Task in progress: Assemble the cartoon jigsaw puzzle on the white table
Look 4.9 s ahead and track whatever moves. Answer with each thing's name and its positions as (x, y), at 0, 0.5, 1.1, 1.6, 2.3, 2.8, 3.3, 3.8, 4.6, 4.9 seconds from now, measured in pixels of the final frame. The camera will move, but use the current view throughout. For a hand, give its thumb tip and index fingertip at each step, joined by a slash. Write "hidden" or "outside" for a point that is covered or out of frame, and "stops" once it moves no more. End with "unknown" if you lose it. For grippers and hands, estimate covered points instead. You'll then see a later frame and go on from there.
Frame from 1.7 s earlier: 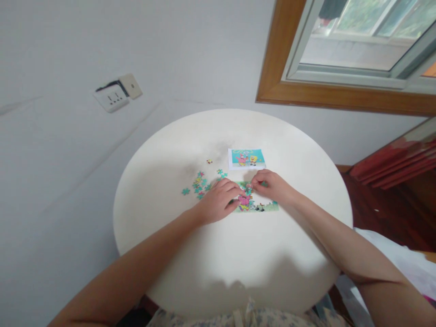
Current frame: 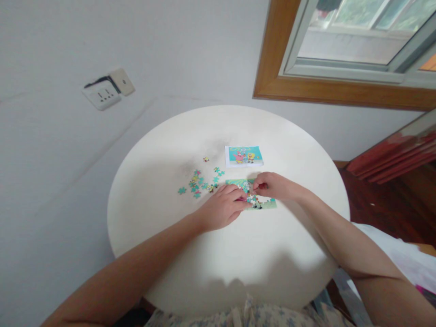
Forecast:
left hand: (244, 209)/(252, 207) (242, 208)/(252, 207) (242, 208)/(250, 208) (243, 207)/(251, 208) (242, 208)/(250, 208) (243, 208)/(250, 208) (242, 207)/(251, 208) (242, 207)/(250, 208) (217, 185)/(222, 184) (208, 190)/(204, 185)

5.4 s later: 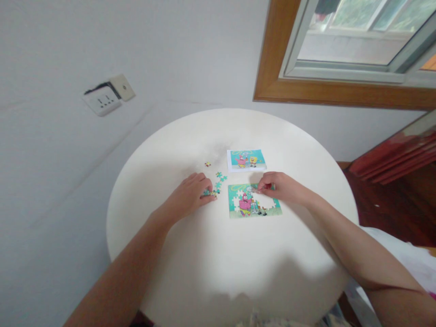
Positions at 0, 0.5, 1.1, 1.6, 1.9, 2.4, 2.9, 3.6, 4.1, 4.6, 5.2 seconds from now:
left hand: (214, 197)/(209, 194) (196, 184)/(201, 181) (189, 187)/(189, 186) (189, 191)/(193, 188) (189, 191)/(192, 188) (191, 191)/(192, 192) (189, 192)/(193, 190) (190, 193)/(193, 193) (189, 191)/(194, 191) (183, 187)/(189, 186) (190, 197)/(191, 198)
right hand: (260, 191)/(258, 194) (260, 191)/(258, 194) (259, 191)/(256, 193) (259, 190)/(257, 194) (259, 190)/(256, 193) (259, 191)/(256, 194) (258, 191)/(256, 194) (262, 180)/(260, 184) (231, 194)/(224, 195) (200, 193)/(194, 192) (203, 193)/(195, 191)

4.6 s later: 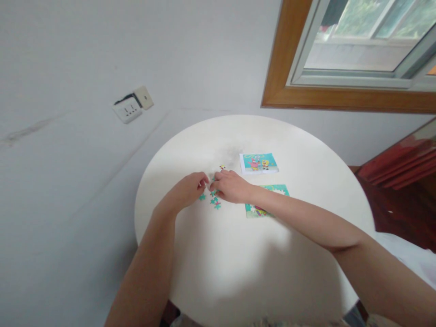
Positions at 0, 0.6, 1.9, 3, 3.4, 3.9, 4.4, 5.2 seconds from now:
turquoise jigsaw piece: (213, 193) (214, 193) (272, 189) (274, 200) (274, 203) (273, 203) (273, 204) (274, 199)
left hand: (202, 186)/(207, 186) (209, 196)/(209, 197) (270, 192)/(268, 194) (265, 202)/(268, 202) (268, 206)/(269, 204) stops
right hand: (218, 193)/(211, 192) (220, 193)/(213, 191) (276, 190)/(278, 197) (279, 199)/(280, 204) (280, 200)/(281, 205) (281, 202)/(282, 205) (281, 202)/(281, 205) (276, 194)/(279, 198)

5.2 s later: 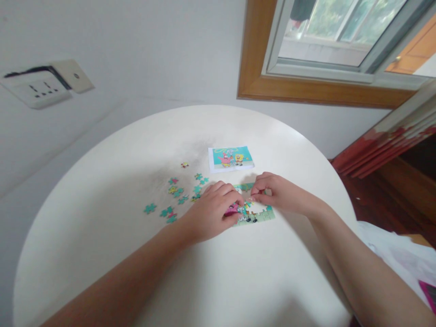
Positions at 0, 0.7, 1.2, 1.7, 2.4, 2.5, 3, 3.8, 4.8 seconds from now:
left hand: (239, 215)/(242, 208) (244, 210)/(243, 209) (241, 217)/(242, 212) (241, 217)/(239, 212) (235, 211)/(234, 207) stops
right hand: (251, 198)/(254, 202) (247, 193)/(255, 201) (248, 198)/(254, 204) (247, 202)/(251, 207) (241, 193)/(245, 198) (240, 195)/(245, 199) (242, 190)/(248, 196) (245, 194)/(252, 201) (247, 197)/(252, 200)

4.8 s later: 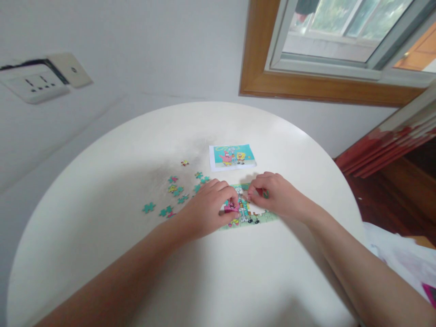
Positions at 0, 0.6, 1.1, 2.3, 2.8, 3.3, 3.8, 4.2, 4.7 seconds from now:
left hand: (236, 211)/(235, 207) (235, 211)/(235, 207) (235, 211)/(237, 207) (236, 212)/(241, 205) (235, 212)/(241, 205) (236, 213)/(241, 201) (235, 213)/(238, 204) (235, 212)/(237, 205) (236, 213)/(243, 203)
right hand: (249, 196)/(254, 200) (253, 203)/(249, 200) (253, 207)/(250, 203) (254, 204)/(248, 199) (258, 198)/(248, 205) (258, 198)/(248, 204) (257, 197)/(247, 203) (256, 198)/(246, 206) (260, 193)/(248, 198)

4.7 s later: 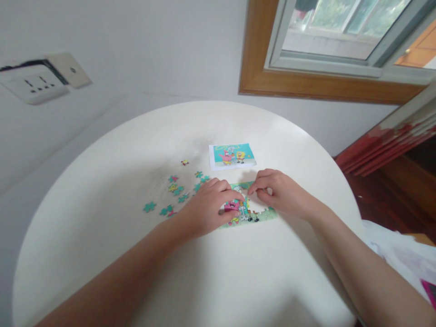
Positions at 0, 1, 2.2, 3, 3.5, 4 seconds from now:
left hand: (236, 211)/(243, 202) (172, 166)/(184, 169) (180, 202)/(192, 198) (167, 191)/(175, 185) (164, 181)/(169, 178) (169, 183)/(173, 180)

